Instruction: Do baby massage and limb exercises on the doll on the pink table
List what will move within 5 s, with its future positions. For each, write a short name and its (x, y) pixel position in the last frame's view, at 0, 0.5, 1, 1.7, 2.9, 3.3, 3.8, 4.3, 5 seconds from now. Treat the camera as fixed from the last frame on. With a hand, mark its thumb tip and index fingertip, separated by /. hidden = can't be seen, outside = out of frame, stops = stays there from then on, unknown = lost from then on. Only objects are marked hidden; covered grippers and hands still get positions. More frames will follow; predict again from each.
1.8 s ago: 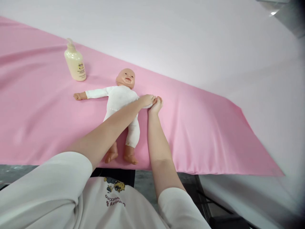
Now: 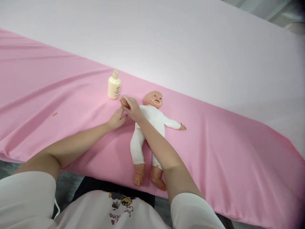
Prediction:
left hand: (126, 115)/(129, 108) (127, 110)/(124, 107) (128, 111)/(128, 111) (129, 115)/(132, 111) (128, 113)/(128, 101) (127, 112)/(126, 102) (128, 112)/(127, 103) (128, 110)/(128, 108) (123, 106)/(125, 106)
right hand: (121, 105)/(119, 97) (127, 107)/(119, 102) (126, 116)/(122, 107) (126, 115)/(126, 112) (126, 113)/(122, 110) (127, 113)/(122, 108) (126, 111)/(123, 107) (128, 109)/(127, 111) (128, 108)/(126, 109)

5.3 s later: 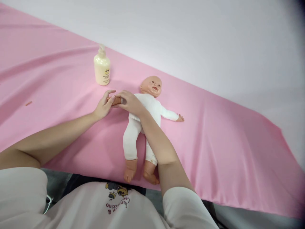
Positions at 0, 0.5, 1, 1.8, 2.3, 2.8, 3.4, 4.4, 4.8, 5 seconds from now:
left hand: (114, 96)/(115, 92) (113, 94)/(113, 99) (118, 102)/(119, 95) (114, 100)/(118, 95) (113, 106)/(120, 97) (122, 106)/(120, 98) (121, 105)/(121, 100) unknown
right hand: (114, 105)/(112, 99) (114, 108)/(111, 98) (116, 105)/(119, 102) (118, 103)/(117, 99) (112, 103)/(122, 103) (115, 99)/(118, 101) (117, 94)/(117, 101) (116, 101)/(113, 95) stops

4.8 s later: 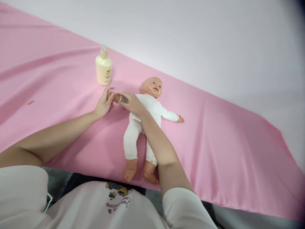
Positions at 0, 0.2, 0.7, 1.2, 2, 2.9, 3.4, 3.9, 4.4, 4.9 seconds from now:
baby doll in white bodysuit: (146, 116) (146, 117) (145, 116) (146, 116) (147, 122) (149, 126) (150, 128) stops
left hand: (114, 93)/(114, 90) (113, 92)/(113, 93) (111, 89)/(111, 95) (107, 92)/(109, 95) (132, 138)/(130, 124) (129, 161)/(133, 149) (136, 173)/(140, 150) (132, 178)/(140, 166) (131, 172)/(138, 161) (130, 177)/(134, 169)
right hand: (118, 102)/(114, 94) (118, 102)/(114, 94) (113, 103)/(113, 94) (126, 108)/(122, 102) (122, 171)/(113, 162) (129, 170)/(128, 147) (137, 172)/(135, 150) (132, 176)/(134, 147) (132, 170)/(132, 146) (134, 168)/(135, 145)

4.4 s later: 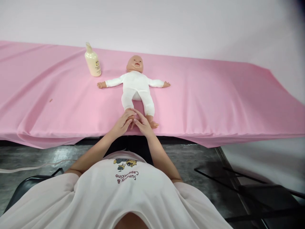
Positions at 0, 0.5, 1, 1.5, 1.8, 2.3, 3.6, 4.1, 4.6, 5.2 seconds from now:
left hand: (132, 120)/(136, 114) (130, 120)/(134, 120) (127, 118)/(130, 121) (133, 121)/(132, 115) (129, 117)/(130, 117) (129, 115)/(129, 117) (131, 119)/(135, 116) (130, 118)/(134, 119) (132, 119)/(133, 121) (154, 125)/(157, 115)
right hand: (132, 119)/(130, 108) (133, 116)/(131, 106) (131, 118)/(128, 109) (129, 123)/(129, 112) (129, 121)/(133, 119) (129, 122)/(130, 119) (129, 121)/(126, 117) (140, 126)/(136, 121) (147, 125)/(151, 116) (153, 123)/(157, 115)

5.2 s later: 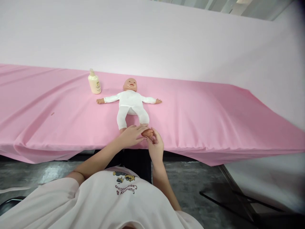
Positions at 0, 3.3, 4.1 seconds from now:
left hand: (146, 138)/(150, 128) (160, 149)/(160, 141) unknown
right hand: (146, 136)/(150, 129) (156, 143)/(153, 132) (151, 132)/(145, 129)

